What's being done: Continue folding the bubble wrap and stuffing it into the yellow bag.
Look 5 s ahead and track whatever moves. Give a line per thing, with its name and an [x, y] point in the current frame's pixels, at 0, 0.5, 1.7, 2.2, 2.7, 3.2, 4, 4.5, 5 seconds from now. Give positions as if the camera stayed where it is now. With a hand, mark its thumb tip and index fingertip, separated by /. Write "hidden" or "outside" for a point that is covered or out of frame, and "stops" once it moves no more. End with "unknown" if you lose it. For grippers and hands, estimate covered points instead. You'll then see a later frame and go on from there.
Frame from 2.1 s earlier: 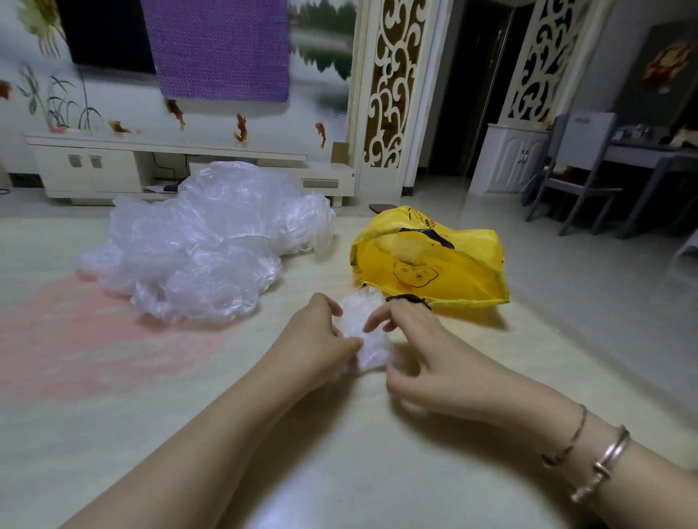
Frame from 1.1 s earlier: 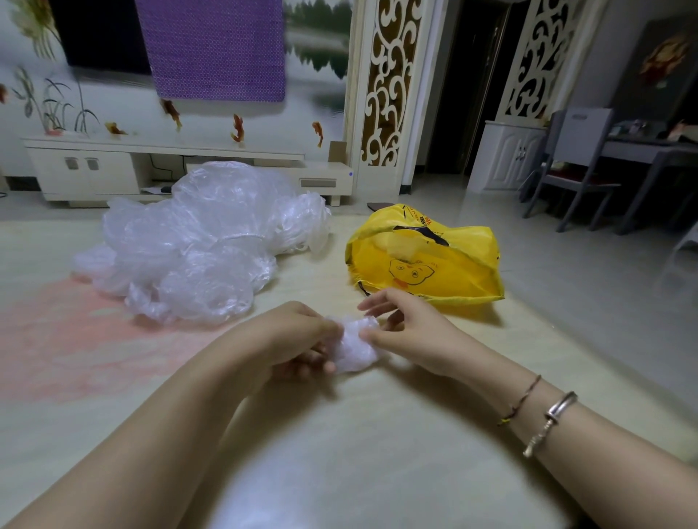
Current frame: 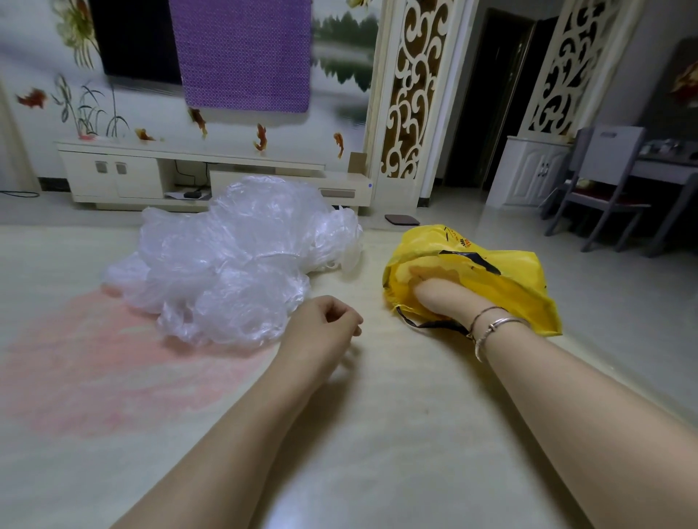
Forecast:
clear plastic cover with elastic rim: hidden hidden [394, 320] [398, 320] [441, 374] [403, 337] [405, 375] [410, 378] [399, 370]
left hand: [349, 312]/[360, 318] [274, 304]/[248, 267] [373, 318]/[379, 302] [344, 286]/[349, 295] [329, 255]/[353, 289] [367, 288]/[364, 303] [392, 378]/[379, 356] [404, 372]/[391, 332] [398, 413]/[388, 354]
right hand: [418, 281]/[416, 281] [390, 306]/[376, 317] [400, 316]/[377, 319] [463, 299]/[445, 297] [447, 291]/[448, 301] [444, 306]/[419, 312] [426, 369]/[411, 325] [447, 405]/[425, 331] [441, 349]/[443, 359]

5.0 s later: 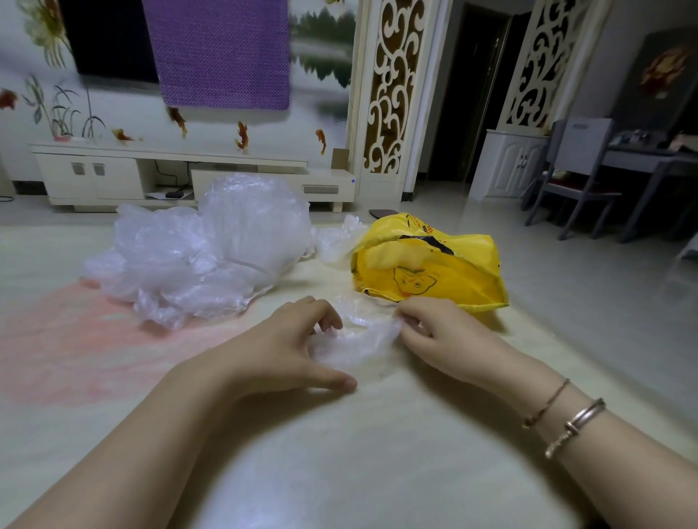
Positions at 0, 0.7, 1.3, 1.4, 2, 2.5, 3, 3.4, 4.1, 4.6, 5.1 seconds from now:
clear plastic cover with elastic rim: [358, 341] [348, 337] [370, 324] [364, 333] [353, 339] [354, 329] [351, 324] [351, 327] [352, 331] [348, 339] [392, 268]
left hand: [354, 377]/[347, 328] [291, 315]/[290, 309] [368, 279]/[368, 281] [388, 302]/[379, 294] [332, 327]/[322, 297] [327, 304]/[343, 316] [333, 330]/[320, 303] [335, 331]/[322, 305] [342, 328]/[342, 335] [335, 333]/[338, 341] [300, 285]/[306, 289]
right hand: [396, 322]/[399, 331] [392, 313]/[404, 310] [412, 283]/[388, 287] [406, 284]/[383, 286] [374, 352]/[358, 337] [362, 345]/[363, 350] [360, 313]/[385, 301] [352, 364]/[348, 330] [362, 321]/[369, 309] [362, 327]/[359, 314] [402, 263]/[395, 254]

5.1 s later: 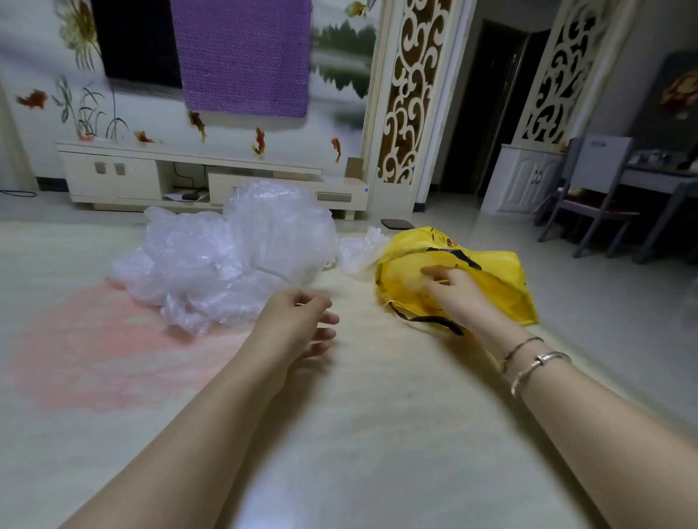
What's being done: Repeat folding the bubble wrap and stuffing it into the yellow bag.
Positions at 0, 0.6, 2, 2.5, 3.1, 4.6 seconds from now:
clear plastic cover with elastic rim: hidden hidden [382, 309] [372, 301] [424, 367] [392, 374]
left hand: [326, 297]/[332, 301] [303, 293]/[313, 294] [368, 289]/[367, 296] [336, 269]/[335, 294] [343, 255]/[361, 295] [383, 398]/[372, 327]
right hand: [426, 278]/[418, 268] [428, 282]/[413, 273] [417, 301]/[400, 281] [418, 283]/[401, 286] [414, 280]/[409, 291] [415, 373]/[402, 337]

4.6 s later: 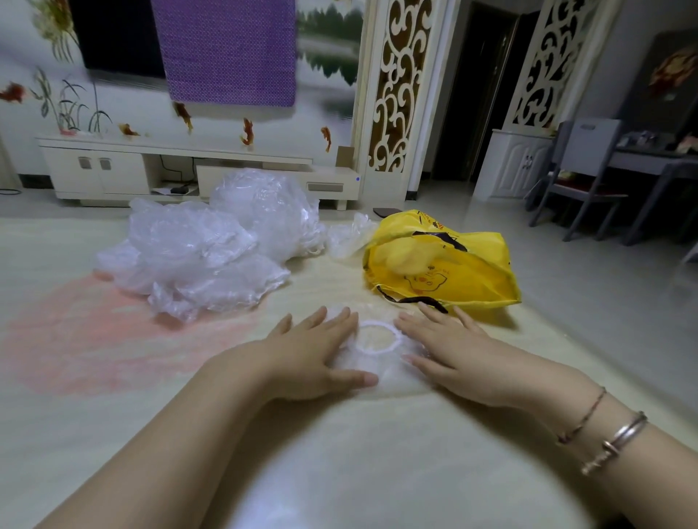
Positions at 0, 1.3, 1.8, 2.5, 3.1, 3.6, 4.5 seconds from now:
clear plastic cover with elastic rim: [380, 353] [386, 329] [373, 339] [391, 334] [362, 336] [364, 325] [359, 326]
left hand: [370, 376]/[360, 309] [335, 299]/[333, 325] [329, 310]/[315, 305] [405, 331]/[398, 300] [331, 322]/[315, 286] [348, 283]/[339, 315] [353, 312]/[334, 295]
right hand: [402, 352]/[390, 318] [412, 280]/[420, 327] [407, 314]/[424, 308] [432, 273]/[411, 282] [387, 361]/[372, 350] [368, 321]/[381, 332] [375, 350]/[356, 332]

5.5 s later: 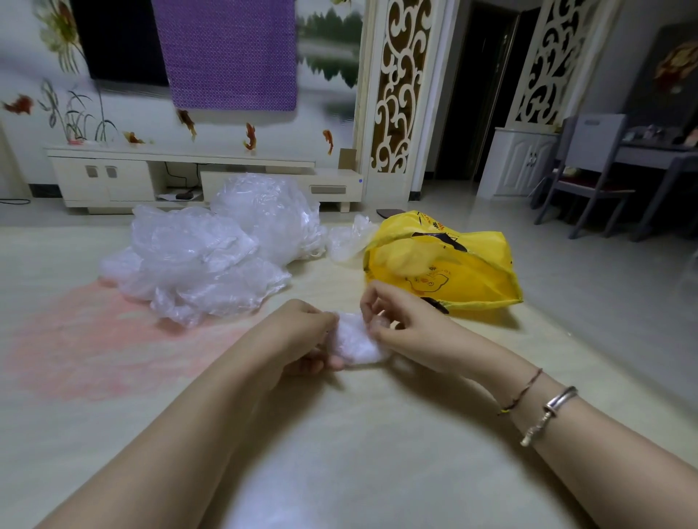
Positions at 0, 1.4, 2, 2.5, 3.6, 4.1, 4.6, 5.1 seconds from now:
clear plastic cover with elastic rim: hidden hidden hidden [338, 285] [383, 288] [403, 353] [376, 308] [384, 310]
left hand: [336, 313]/[343, 329] [264, 271]/[279, 276] [223, 270]/[241, 274] [302, 231]/[303, 215] [337, 270]/[349, 273] [382, 278]/[386, 311] [326, 238]/[329, 250] [309, 260]/[312, 273]
right hand: [373, 327]/[364, 318] [412, 264]/[414, 275] [271, 238]/[263, 238] [378, 252]/[347, 247] [438, 268]/[414, 262] [390, 276]/[384, 282] [402, 298]/[391, 308] [423, 277]/[423, 273]

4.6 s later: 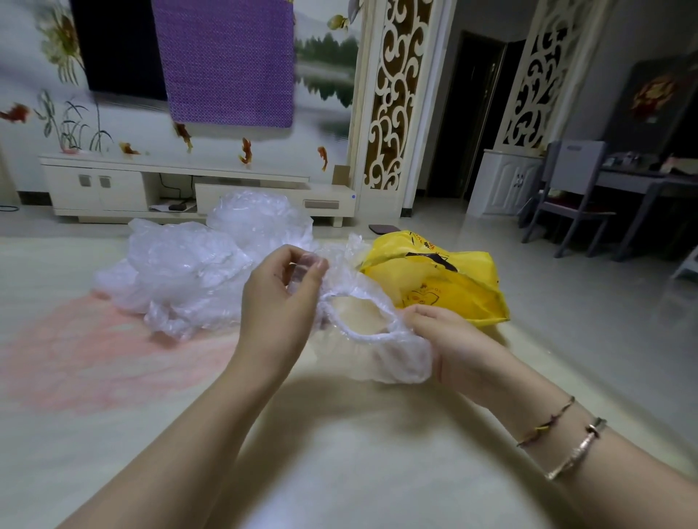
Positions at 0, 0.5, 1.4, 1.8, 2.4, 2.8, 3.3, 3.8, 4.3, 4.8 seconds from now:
clear plastic cover with elastic rim: [365, 325] [373, 327] [375, 340] [389, 354] [391, 363] [384, 355] [372, 352] [356, 359] [372, 347] [348, 339]
left hand: [320, 258]/[322, 269] [303, 278]/[305, 290] [320, 308]/[299, 326] [362, 333]/[368, 318] [381, 366]/[375, 320] [382, 393]/[372, 344] [328, 319]/[322, 337] [302, 322]/[292, 320] [380, 313]/[375, 318] [341, 318]/[330, 296]
right hand: [391, 315]/[380, 325] [411, 296]/[411, 292] [413, 312]/[426, 294] [424, 319]/[401, 317] [406, 399]/[394, 330] [418, 362]/[407, 352] [408, 334]/[421, 356] [398, 341]/[411, 337] [419, 319]/[424, 314] [388, 356]/[385, 294]

